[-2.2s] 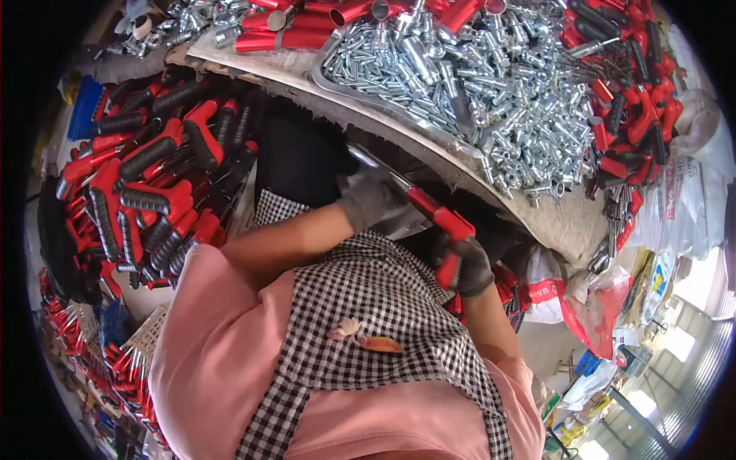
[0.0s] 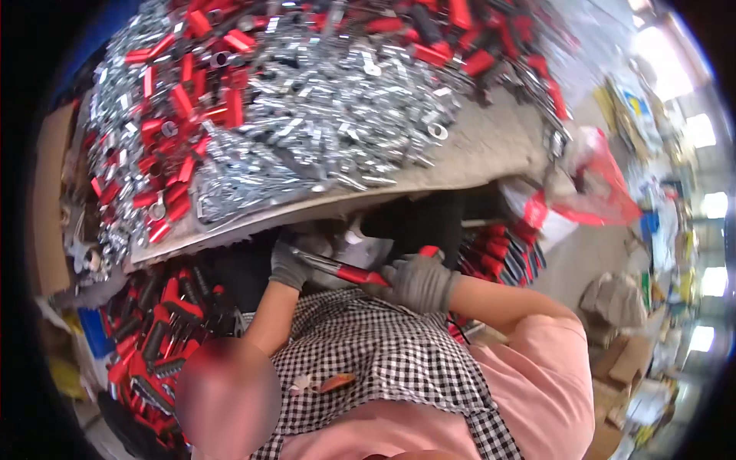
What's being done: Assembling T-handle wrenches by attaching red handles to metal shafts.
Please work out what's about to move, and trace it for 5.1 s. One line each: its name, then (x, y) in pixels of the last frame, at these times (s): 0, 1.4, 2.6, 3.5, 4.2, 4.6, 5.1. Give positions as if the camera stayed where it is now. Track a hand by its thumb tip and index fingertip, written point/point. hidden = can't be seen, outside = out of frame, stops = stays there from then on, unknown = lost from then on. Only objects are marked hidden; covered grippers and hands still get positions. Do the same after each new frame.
short shiny steel sleeve: hidden hidden hidden hidden hidden (195, 110) (214, 175)
slim steel rod insert: hidden hidden (326, 11) (326, 11) (326, 11) (301, 8) (271, 7)
left hand: (294, 236)/(298, 232) (389, 300)/(393, 287) (359, 261)/(356, 246) (186, 52)/(178, 50) (219, 46)/(212, 34) (186, 114)/(186, 106) (174, 164)/(210, 153)
right hand: (388, 293)/(374, 279) (431, 328)/(432, 325) (448, 288)/(460, 278) (306, 195)/(292, 175) (319, 88)/(311, 67) (334, 18)/(329, 11) (277, 37)/(293, 23)

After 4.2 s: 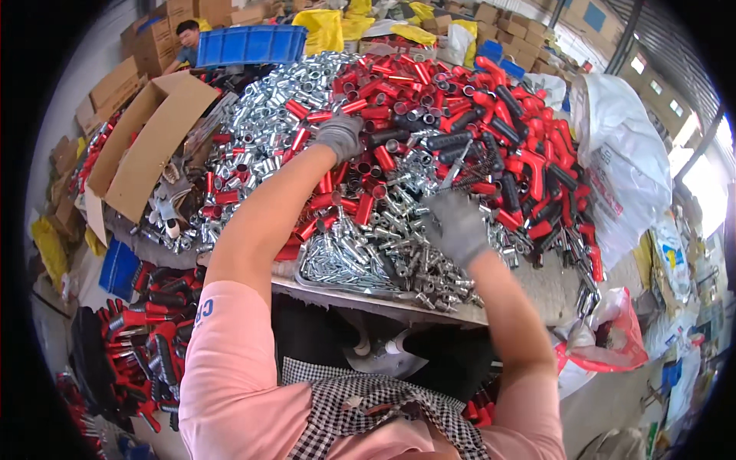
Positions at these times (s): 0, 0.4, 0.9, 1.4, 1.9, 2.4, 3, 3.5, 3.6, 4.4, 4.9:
short shiny steel sleeve: hidden (345, 194) (336, 248) (370, 280) (354, 278) (406, 323) (398, 308) (418, 289) (421, 292) (420, 306) (423, 335)
slim steel rod insert: (454, 170) (440, 160) (422, 147) (397, 307) (404, 312) hidden hidden hidden hidden hidden hidden
left hand: (366, 147)/(362, 133) (341, 194)/(338, 186) (311, 220)/(341, 230) (394, 290)/(387, 265) (343, 272)/(360, 249) (415, 341)/(421, 319) (316, 223)/(302, 189) (317, 208)/(307, 189) (318, 204)/(310, 187) (341, 252)/(349, 239) (386, 336)/(400, 312)
right hand: (431, 224)/(431, 205) (453, 168)/(450, 160) (423, 178)/(433, 169) (391, 323)/(391, 300) (398, 333)/(392, 314) (405, 353)/(400, 309) (414, 337)/(410, 317) (432, 318)/(422, 314) (433, 318)/(422, 312) (435, 331)/(440, 307) (440, 354)/(441, 337)

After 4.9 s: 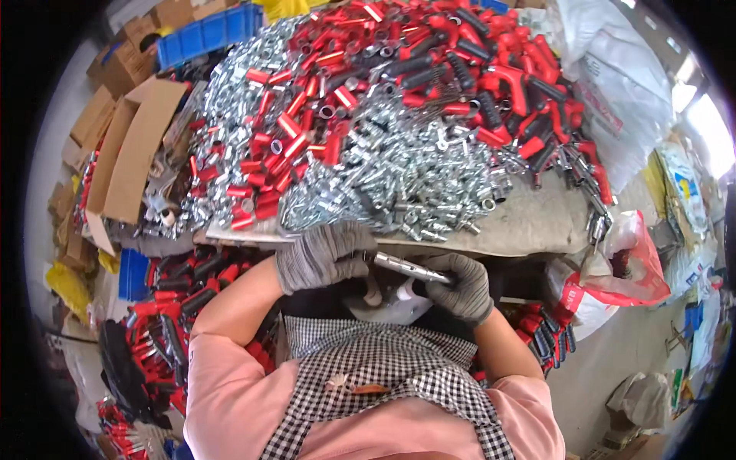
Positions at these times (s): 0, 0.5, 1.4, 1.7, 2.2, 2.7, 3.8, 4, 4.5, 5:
short shiny steel sleeve: (405, 267) (446, 278) (491, 266) (485, 264) (507, 250) (447, 264) hidden hidden hidden hidden
slotted steel barrel tube: hidden (525, 159) hidden hidden (530, 136) (389, 233) (364, 286) (361, 270) (374, 270) (372, 292)
left hand: (364, 272)/(374, 244) (427, 284)/(442, 265) (523, 174)/(523, 169) (514, 173)/(512, 166) (528, 121)/(524, 110) (368, 221)/(364, 207) (348, 261)/(352, 279) (323, 224)/(312, 212) (299, 203)/(295, 186) (341, 254)/(343, 257)
right hand: (429, 287)/(428, 268) (433, 292)/(441, 256) (490, 284)/(494, 269) (484, 283)/(489, 266) (506, 266)/(508, 258) (452, 283)/(460, 264) (364, 304)/(364, 281) (369, 290)/(370, 272) (383, 291)/(386, 270) (380, 315)/(384, 284)

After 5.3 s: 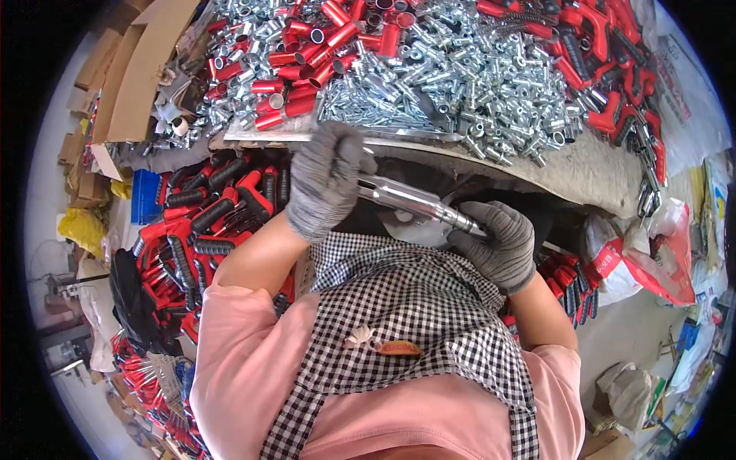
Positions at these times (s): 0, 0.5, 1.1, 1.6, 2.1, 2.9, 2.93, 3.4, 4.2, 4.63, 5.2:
slotted steel barrel tube: (403, 197) (422, 217) (425, 225) (421, 237) (431, 218) (471, 169) (471, 169) (422, 192) (396, 237) hidden hidden
red metal sleeve: hidden hidden hidden hidden hidden (383, 58) (392, 64) (380, 131) (409, 186) (404, 201) (411, 171)
left hand: (355, 140)/(358, 142) (382, 164)/(382, 166) (409, 205)/(409, 209) (412, 241)/(412, 218) (419, 234)/(418, 196) (399, 75)/(387, 49) (401, 88)/(395, 63) (377, 144)/(382, 102) (405, 202)/(420, 178) (417, 224)/(432, 204) (424, 199)/(420, 159)
right hand: (452, 240)/(464, 209) (429, 256)/(444, 202) (421, 248)/(432, 211) (427, 250)/(434, 218) (454, 242)/(453, 196) (483, 223)/(472, 185) (484, 223)/(472, 184) (443, 243)/(423, 204) (401, 261)/(385, 235) (410, 200)/(392, 174) (463, 116)/(458, 83)

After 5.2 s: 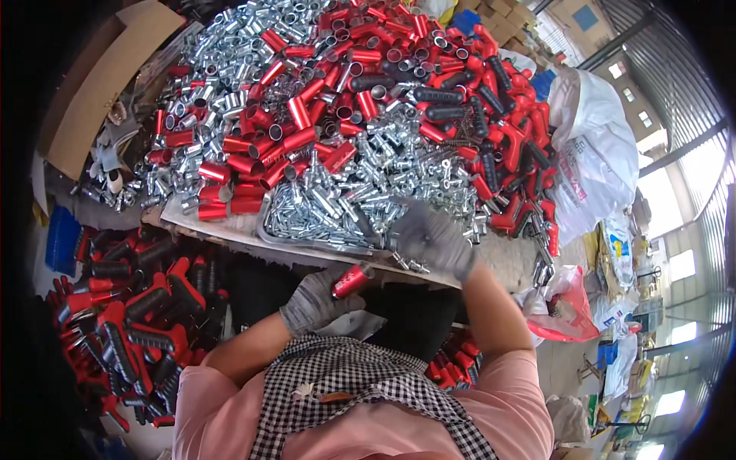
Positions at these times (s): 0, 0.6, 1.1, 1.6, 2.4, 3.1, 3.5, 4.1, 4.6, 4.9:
slotted steel barrel tube: hidden hidden hidden hidden hidden (313, 366) (302, 281) (300, 295) (297, 299) (301, 281)
red metal sleeve: (351, 282) (346, 285) (354, 297) (383, 305) (370, 300) (375, 364) (377, 320) (372, 322) (369, 324) (374, 306)
dark coil spring: hidden hidden hidden (421, 305) (402, 295) hidden hidden hidden hidden hidden
red and black pistol-grip handle: (507, 215) (507, 215) (507, 215) (507, 215) (509, 276) (432, 341) (412, 348) (417, 340) (409, 337) (414, 322)
left hand: (364, 308)/(357, 270) (358, 312)/(348, 286) (363, 319)/(351, 292) (387, 324)/(377, 300) (373, 315)/(358, 296) (358, 385)/(352, 376) (351, 311)/(351, 295) (344, 320)/(347, 301) (338, 326)/(343, 309) (352, 302)/(353, 280)
right hand: (403, 239)/(401, 208) (430, 137)/(435, 126) (387, 301)/(388, 292) (406, 321)/(405, 272) (513, 281)/(498, 254) (425, 363)/(408, 364) (411, 336)/(384, 325) (403, 350)/(392, 328) (399, 352)/(388, 324) (400, 337)/(395, 308)

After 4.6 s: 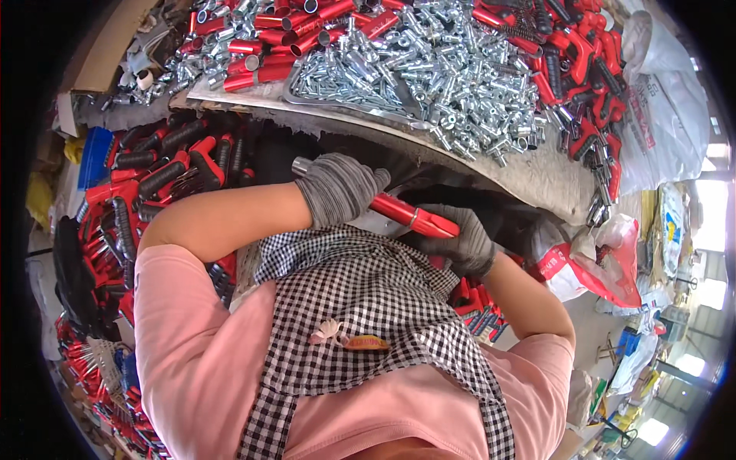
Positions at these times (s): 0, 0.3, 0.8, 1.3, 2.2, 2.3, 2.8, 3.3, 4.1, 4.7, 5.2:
slotted steel barrel tube: (316, 174) (321, 150) (312, 225) (316, 229) (314, 180) (313, 157) (308, 68) (278, 91) (360, 168) (372, 178) (380, 179)
red metal sleeve: (393, 208) (401, 185) (385, 230) (386, 230) (382, 205) (381, 192) (365, 135) (337, 156) hidden hidden hidden
red and black pistol-grip handle: (437, 230) (445, 210) (451, 217) (448, 214) (423, 225) (421, 217) (393, 195) (358, 200) (312, 220) (316, 227) (324, 221)
narrow steel insert piece: hidden hidden hidden hidden hidden hidden hidden hidden (543, 120) (460, 144) (398, 175)
left hand: (358, 208)/(367, 190) (376, 179)/(380, 154) (353, 249)/(355, 236) (353, 236)/(367, 219) (358, 215)/(355, 194) (356, 191)/(353, 171) (293, 69)/(280, 40) (304, 72)/(298, 110) (369, 184)/(362, 165) (378, 187)/(386, 165) (389, 194)/(397, 177)
right hand: (422, 245)/(416, 211) (426, 225)/(425, 190) (436, 236)/(419, 217) (434, 237)/(414, 219) (419, 232)/(411, 205) (409, 228)/(410, 190) (397, 200)/(371, 157) (371, 206)/(342, 187) (517, 121)/(535, 116) (461, 153)/(456, 137) (477, 153)/(493, 122)

